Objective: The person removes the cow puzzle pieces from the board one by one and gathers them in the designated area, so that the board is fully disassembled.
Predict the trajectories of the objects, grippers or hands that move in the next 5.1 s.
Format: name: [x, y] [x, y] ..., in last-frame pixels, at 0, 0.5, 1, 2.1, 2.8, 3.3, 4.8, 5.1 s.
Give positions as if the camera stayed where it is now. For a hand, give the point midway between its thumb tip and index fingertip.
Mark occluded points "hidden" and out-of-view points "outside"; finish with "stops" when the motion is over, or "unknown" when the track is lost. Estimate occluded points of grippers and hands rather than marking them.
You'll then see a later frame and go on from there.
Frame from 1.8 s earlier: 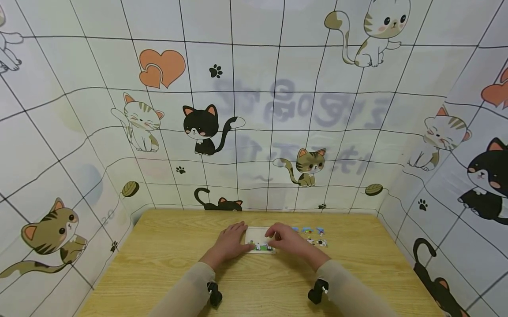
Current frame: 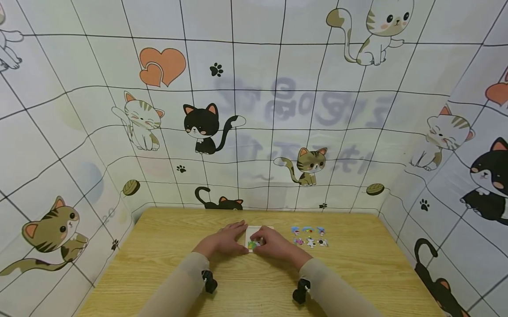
green grass puzzle piece: [253, 245] [253, 245] [254, 244] [254, 243] [263, 243] [274, 241] [300, 247] [300, 248]
right hand: [254, 245] [255, 246] [255, 245] [256, 244] [265, 243] [276, 242] [303, 246] [304, 249]

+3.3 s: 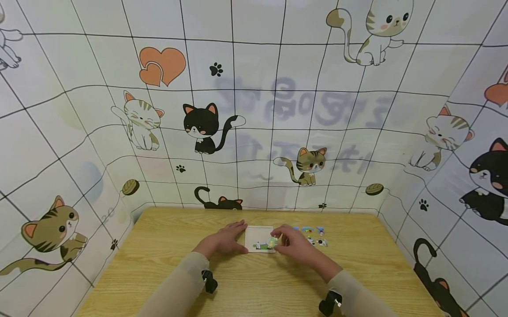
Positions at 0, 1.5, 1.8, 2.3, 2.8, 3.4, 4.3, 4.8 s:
green grass puzzle piece: [274, 241] [299, 247] [300, 248] [298, 251] [300, 253] [299, 253] [298, 252] hidden
right hand: [275, 241] [302, 246] [303, 248] [302, 251] [302, 254] [303, 254] [300, 251] [285, 246]

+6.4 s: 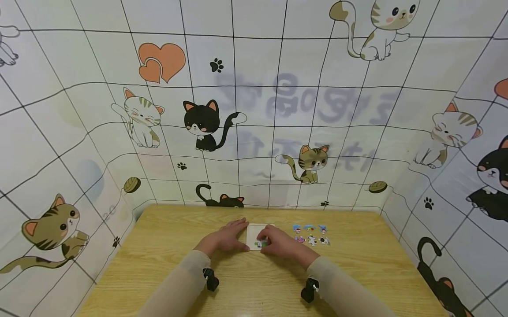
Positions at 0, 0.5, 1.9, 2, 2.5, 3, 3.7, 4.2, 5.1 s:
white and green cow-legs puzzle piece: [261, 243] [262, 243] [263, 241] [263, 241] [267, 240] [273, 238] [285, 236] [294, 237] [310, 237]
right hand: [262, 246] [263, 246] [262, 244] [263, 244] [267, 240] [273, 240] [285, 239] [294, 238] [310, 240]

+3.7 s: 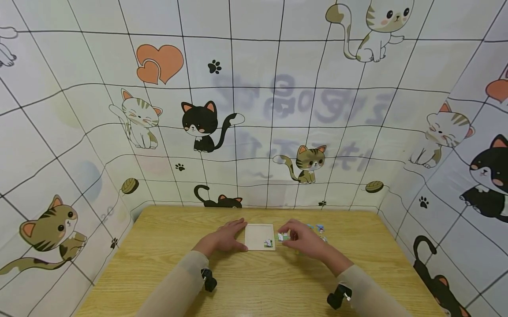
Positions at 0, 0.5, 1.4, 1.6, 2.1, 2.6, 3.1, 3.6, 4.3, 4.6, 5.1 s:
white and green cow-legs puzzle piece: [283, 236] [292, 236] [308, 237] [310, 238] [314, 242] [315, 244] [312, 249] [312, 251] hidden hidden hidden
right hand: [283, 238] [292, 238] [307, 239] [310, 240] [314, 242] [314, 245] [312, 251] [312, 253] [302, 244] [281, 241] [268, 244]

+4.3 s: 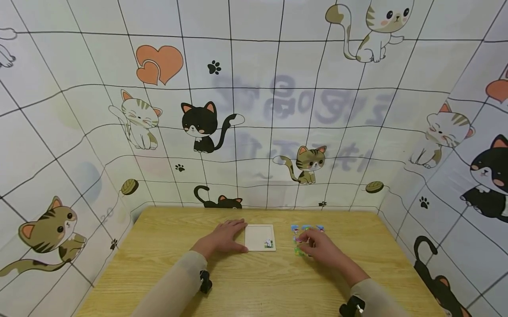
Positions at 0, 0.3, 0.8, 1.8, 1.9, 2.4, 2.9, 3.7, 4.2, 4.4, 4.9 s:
black, white and green corner puzzle piece: [269, 244] [269, 244] [269, 244] [269, 242] [269, 242] [270, 242] [270, 242] [272, 238] [282, 238] [287, 237] [303, 239]
right hand: [302, 245] [281, 242] [268, 245] [267, 247] [267, 247] [268, 246] [270, 245] [272, 239] [282, 240] [287, 239] [304, 240]

